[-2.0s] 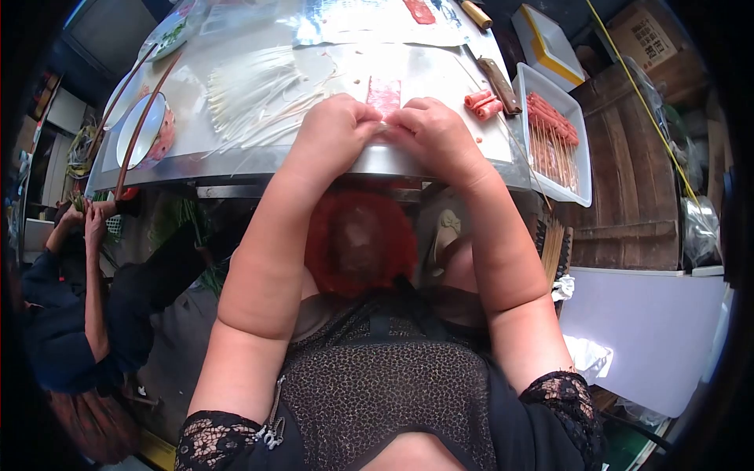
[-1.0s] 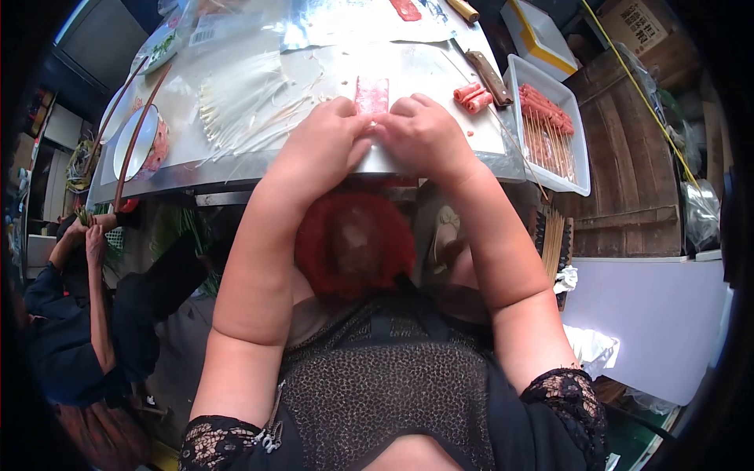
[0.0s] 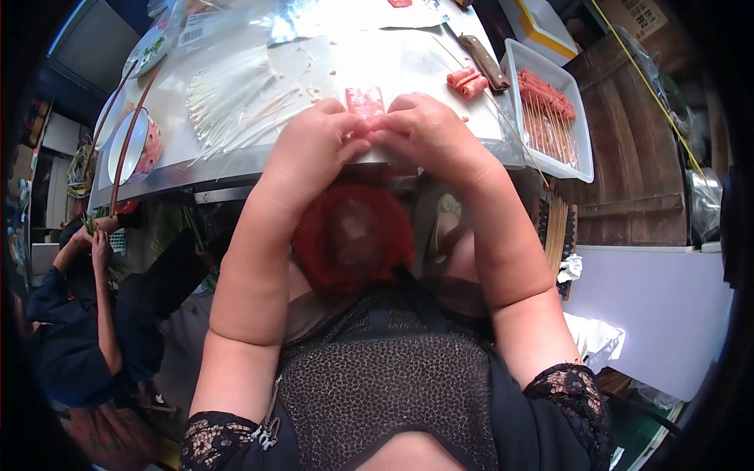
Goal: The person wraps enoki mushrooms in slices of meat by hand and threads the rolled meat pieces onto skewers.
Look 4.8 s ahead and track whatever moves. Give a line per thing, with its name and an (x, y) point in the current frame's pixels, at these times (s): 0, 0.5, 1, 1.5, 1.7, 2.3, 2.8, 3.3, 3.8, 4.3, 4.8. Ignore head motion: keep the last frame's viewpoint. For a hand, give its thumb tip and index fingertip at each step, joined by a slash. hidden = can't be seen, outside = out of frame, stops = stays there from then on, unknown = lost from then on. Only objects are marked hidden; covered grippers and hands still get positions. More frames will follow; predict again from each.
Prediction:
thin pink meat slice: (366, 108) (374, 114) (373, 115) (371, 121) (369, 127) (372, 113) (365, 97) (363, 87) (354, 71) (346, 94) (336, 86)
bamboo skewer with meat rolls: (468, 82) (468, 82) (468, 82) (468, 82) (468, 82) (468, 82) (468, 82) (468, 82) (468, 82) (465, 84) (404, 134)
left hand: (363, 145)/(362, 132) (362, 141)/(363, 132) (366, 137)/(359, 130) (369, 153)/(360, 145) (365, 142)/(359, 121) (366, 125)/(365, 111) (360, 105)/(355, 96) (348, 99)/(335, 78) (356, 77)/(362, 73) (347, 99)/(337, 93) (340, 91)/(325, 90)
right hand: (381, 139)/(381, 132) (393, 129)/(395, 126) (392, 165)/(388, 156) (388, 150)/(389, 144) (385, 144)/(384, 140) (383, 122)/(381, 115) (377, 102)/(373, 93) (371, 90)/(369, 78) (373, 96)/(370, 68) (500, 130)/(499, 117) (456, 178)/(447, 159)

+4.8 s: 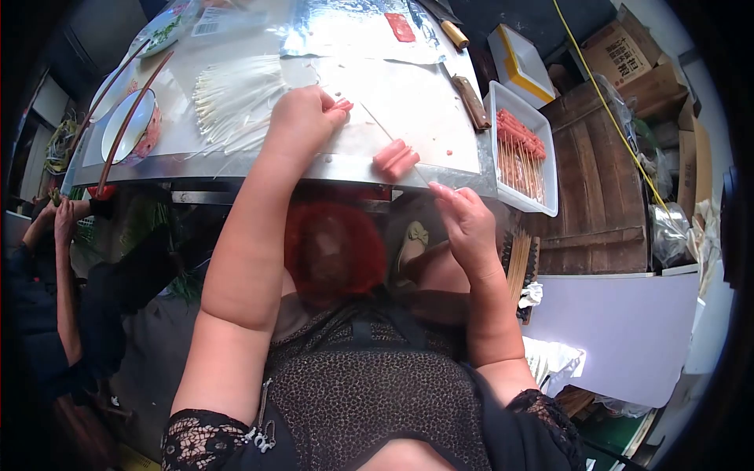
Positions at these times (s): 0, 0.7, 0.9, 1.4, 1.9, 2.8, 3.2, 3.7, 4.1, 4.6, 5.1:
thin pink meat slice: (342, 107) (344, 109) (358, 120) (454, 99) stops
thin pink meat slice: (399, 27) (399, 27) (399, 27) (399, 27) (398, 26) (369, 116) stops
bamboo skewer with meat rolls: (396, 160) (391, 164) (384, 159) (460, 111) stops
small bunch of enoki mushrooms: hidden hidden hidden hidden (295, 115) (295, 80) (330, 97) (332, 109) (312, 114) (353, 109) (368, 113)
left hand: (346, 113)/(331, 109) (348, 113)/(333, 111) (359, 126)/(346, 125) (296, 112)/(286, 105) (282, 115)/(277, 116) (290, 86)/(293, 87) (324, 96)/(329, 99) (332, 105)/(337, 106) (315, 92)/(323, 91) (344, 114)/(346, 116) (356, 126)/(356, 127)
right hand: (439, 203)/(433, 186) (439, 203)/(432, 188) (431, 196)/(425, 183) (479, 138)/(478, 127) (410, 41)/(411, 43) (373, 137)/(379, 136) (357, 97)/(344, 91) (369, 90)/(358, 88) (377, 98)/(364, 96) (367, 110)/(357, 109) (368, 110)/(366, 95)

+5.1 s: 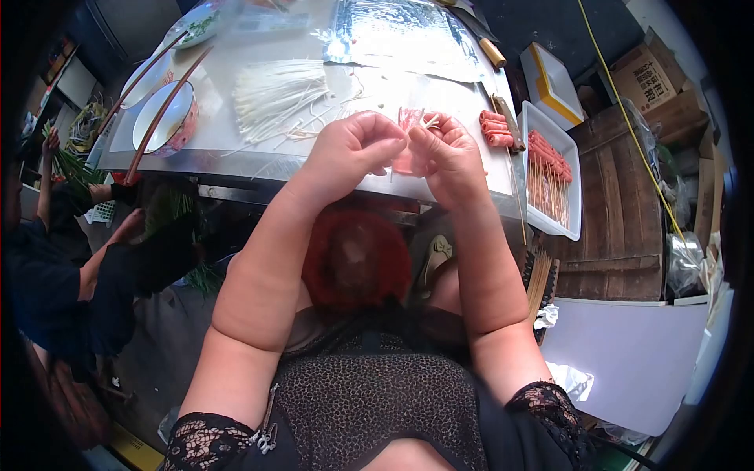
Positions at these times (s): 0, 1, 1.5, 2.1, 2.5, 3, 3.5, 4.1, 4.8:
small bunch of enoki mushrooms: (415, 130) (418, 136) (411, 153) (393, 180) (413, 168) (417, 176) (414, 164) (422, 160) (434, 148)
left hand: (403, 143)/(402, 142) (394, 160)/(400, 160) (389, 190)/(393, 189) (391, 142)/(412, 134) (421, 170)/(424, 193) (419, 172)/(422, 191) (404, 167)/(402, 170) (405, 147)/(409, 160) (424, 147)/(423, 147)
right hand: (415, 127)/(411, 111) (428, 133)/(413, 131) (423, 146)/(412, 150) (412, 166)/(408, 161) (426, 167)/(424, 154) (422, 182)/(419, 163) (433, 175)/(434, 159) (437, 175)/(430, 165) (442, 155)/(443, 151)

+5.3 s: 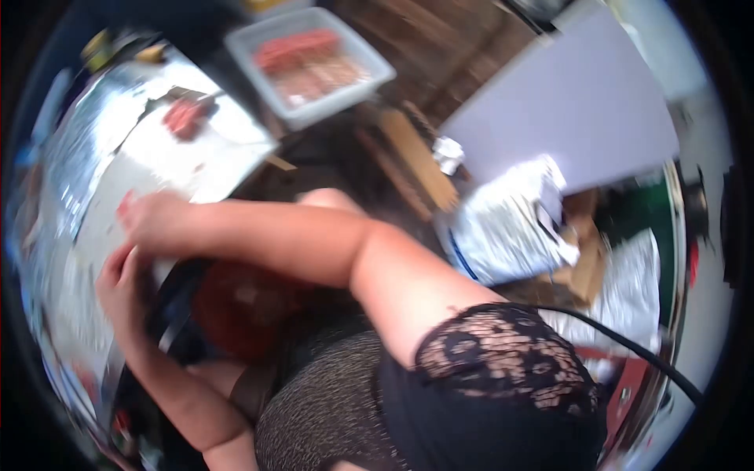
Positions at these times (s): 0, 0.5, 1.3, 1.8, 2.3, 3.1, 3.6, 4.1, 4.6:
thin pink meat slice: (126, 210) (128, 215) (133, 224) (130, 222) (130, 224) (137, 232) stops
left hand: (134, 251)/(135, 244) (124, 251)/(125, 241) (139, 246)/(136, 242) (144, 245)/(140, 239) (146, 249)/(143, 242) (150, 253)/(147, 251) stops
right hand: (140, 246)/(139, 230) (144, 247)/(143, 239) (148, 245)/(155, 238) (150, 238)/(154, 232) (150, 239)/(151, 231) (159, 249)/(156, 241) (166, 234)/(168, 228) (146, 218)/(148, 216) (150, 201)/(141, 200)

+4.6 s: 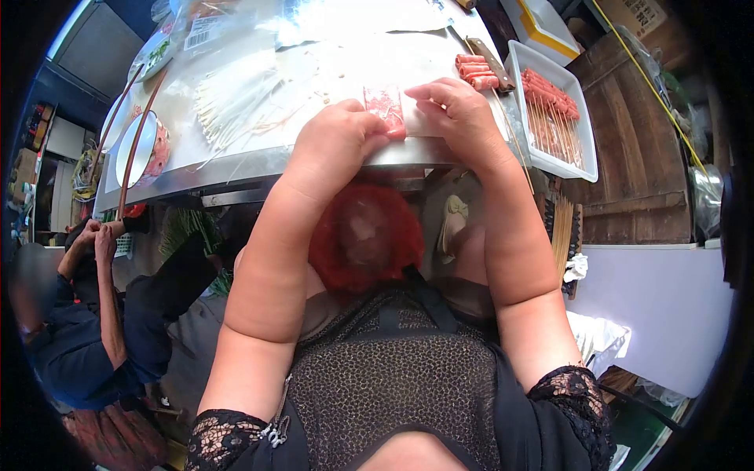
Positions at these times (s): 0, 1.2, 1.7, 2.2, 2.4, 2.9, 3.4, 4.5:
thin pink meat slice: (384, 114) (382, 110) (383, 110) (387, 116) (387, 119) (393, 113) (379, 109) (366, 70)
left hand: (380, 140)/(382, 130) (381, 140)/(382, 131) (384, 137)/(381, 128) (386, 147)/(378, 143) (383, 144)/(381, 127) (390, 124)/(382, 118) (357, 104)/(361, 90) (369, 85)/(376, 75)
right hand: (422, 102)/(412, 92) (407, 123)/(407, 121) (410, 140)/(406, 133) (406, 147)/(407, 137) (404, 138)/(403, 133) (410, 107)/(408, 101) (389, 108)/(387, 103) (379, 85)/(375, 69)

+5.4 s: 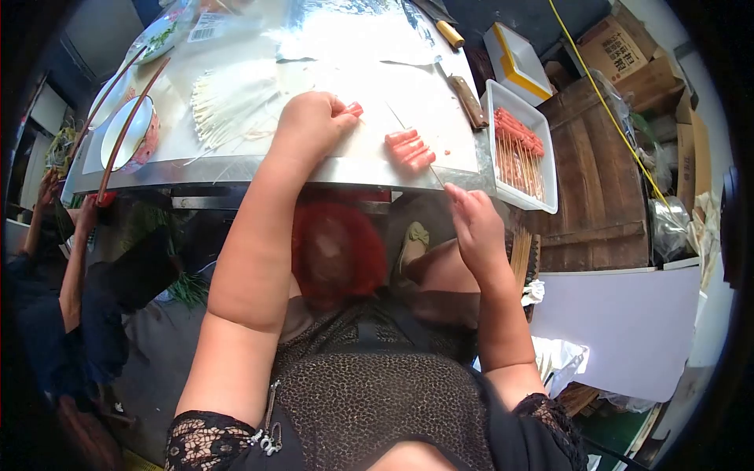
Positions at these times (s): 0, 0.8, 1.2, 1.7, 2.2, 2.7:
thin pink meat slice: (402, 137) (387, 154) (386, 152) (359, 123) hidden hidden
bamboo skewer with meat rolls: (410, 151) (398, 166) (398, 166) (371, 133) (375, 140) (317, 222)
left hand: (358, 118)/(343, 121) (353, 115)/(338, 114) (358, 112)/(343, 116) (353, 113)/(347, 114) (348, 102)/(375, 118) (290, 184)/(318, 161)
right hand: (455, 206)/(449, 190) (454, 212)/(446, 196) (452, 210)/(445, 196) (429, 177)/(420, 165) (414, 209)/(410, 195) (512, 273)/(511, 270)

